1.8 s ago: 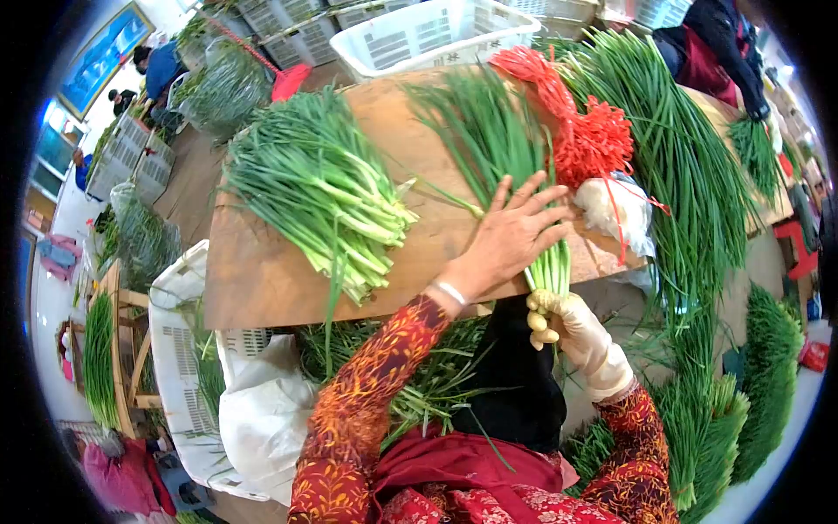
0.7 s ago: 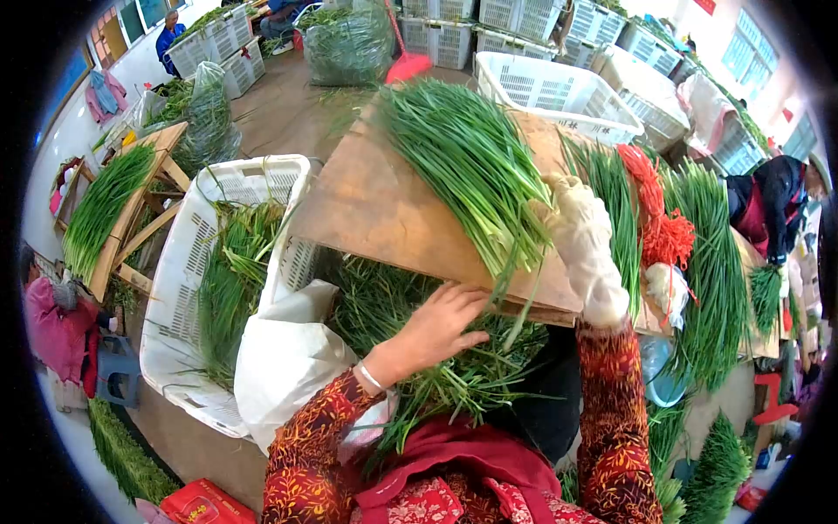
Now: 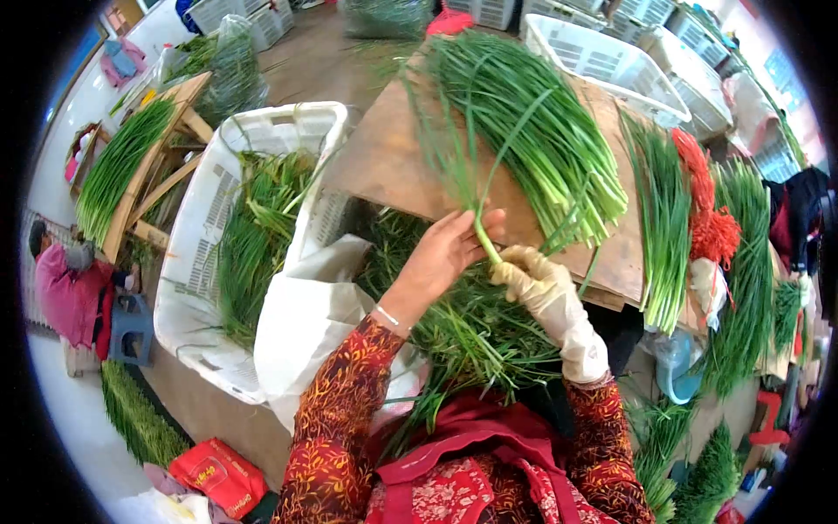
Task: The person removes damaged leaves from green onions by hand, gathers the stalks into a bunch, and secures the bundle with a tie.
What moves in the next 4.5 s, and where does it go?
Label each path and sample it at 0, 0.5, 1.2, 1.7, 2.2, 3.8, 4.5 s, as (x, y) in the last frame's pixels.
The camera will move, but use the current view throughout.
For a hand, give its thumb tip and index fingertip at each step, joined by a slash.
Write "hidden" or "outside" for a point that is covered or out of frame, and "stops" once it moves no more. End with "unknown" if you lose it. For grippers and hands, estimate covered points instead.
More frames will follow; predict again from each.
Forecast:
loose green onion bunch: (466, 183) (384, 207) (434, 205) (439, 208) (421, 208) (294, 174) (459, 160)
left hand: (449, 213)/(471, 205) (440, 207)/(452, 204) (461, 223)/(474, 231) (462, 231)/(475, 230) (447, 224)/(466, 229) (305, 177)/(313, 161) (539, 199)/(551, 200)
right hand: (493, 277)/(490, 269) (601, 202)/(609, 194) (485, 279)/(493, 258) (480, 224)/(478, 222) (490, 248)/(480, 238) (477, 374)/(476, 361) (588, 218)/(598, 216)

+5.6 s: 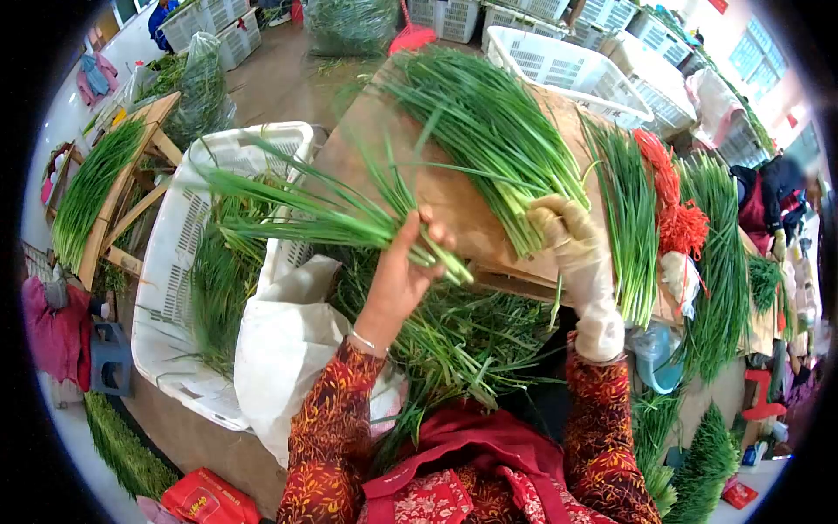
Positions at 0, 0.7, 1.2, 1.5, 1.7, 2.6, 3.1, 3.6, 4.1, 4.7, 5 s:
loose green onion bunch: (343, 220) (273, 204) (407, 200) (372, 190) (306, 182) (402, 222) (412, 226) (415, 229) (432, 225) (271, 201) (357, 218)
left hand: (411, 206)/(429, 212) (323, 185)/(338, 181) (471, 210)/(479, 210) (409, 196)/(415, 191) (390, 197)/(401, 192) (454, 252)/(465, 242) (456, 262)/(464, 252) (473, 280)/(479, 256) (482, 287)/(486, 264) (324, 186)/(324, 171) (419, 241)/(422, 240)
right hand: (543, 214)/(538, 204) (521, 335)/(514, 302) (485, 307)/(490, 298) (487, 348)/(494, 319) (502, 217)/(526, 206) (464, 318)/(479, 307) (483, 296)/(480, 296) (496, 276)/(488, 287) (510, 251)/(500, 270) (534, 423)/(530, 430) (523, 308)/(534, 298)

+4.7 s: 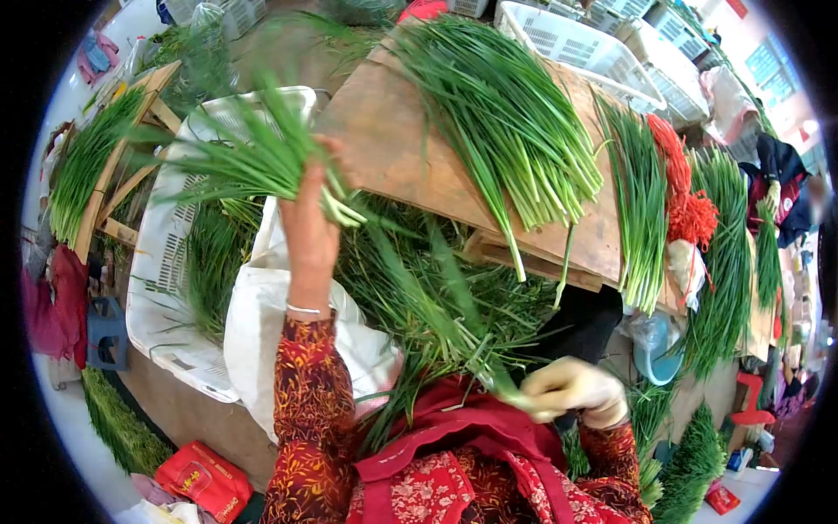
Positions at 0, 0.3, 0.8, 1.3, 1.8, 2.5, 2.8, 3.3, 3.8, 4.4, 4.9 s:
loose green onion bunch: (262, 164) (352, 183) (414, 202) (413, 193) (385, 173) (432, 182) (427, 181) (306, 161) (408, 161) (402, 177) (408, 177)
left hand: (318, 147)/(319, 133) (418, 209)/(421, 208) (474, 260)/(471, 264) (461, 250)/(467, 242) (457, 197)/(463, 198) (483, 223)/(495, 219) (479, 225)/(486, 219) (389, 166)/(397, 157) (441, 182)/(451, 181) (470, 207)/(475, 201) (468, 212)/(475, 205)
right hand: (532, 407)/(527, 415) (525, 285)/(537, 275) (490, 275)/(492, 273) (489, 282)/(487, 281) (530, 202)/(547, 191) (499, 234)/(501, 236) (494, 238)/(495, 239) (557, 203)/(571, 204) (574, 195)/(581, 188) (548, 208)/(541, 205) (508, 212)/(505, 208)

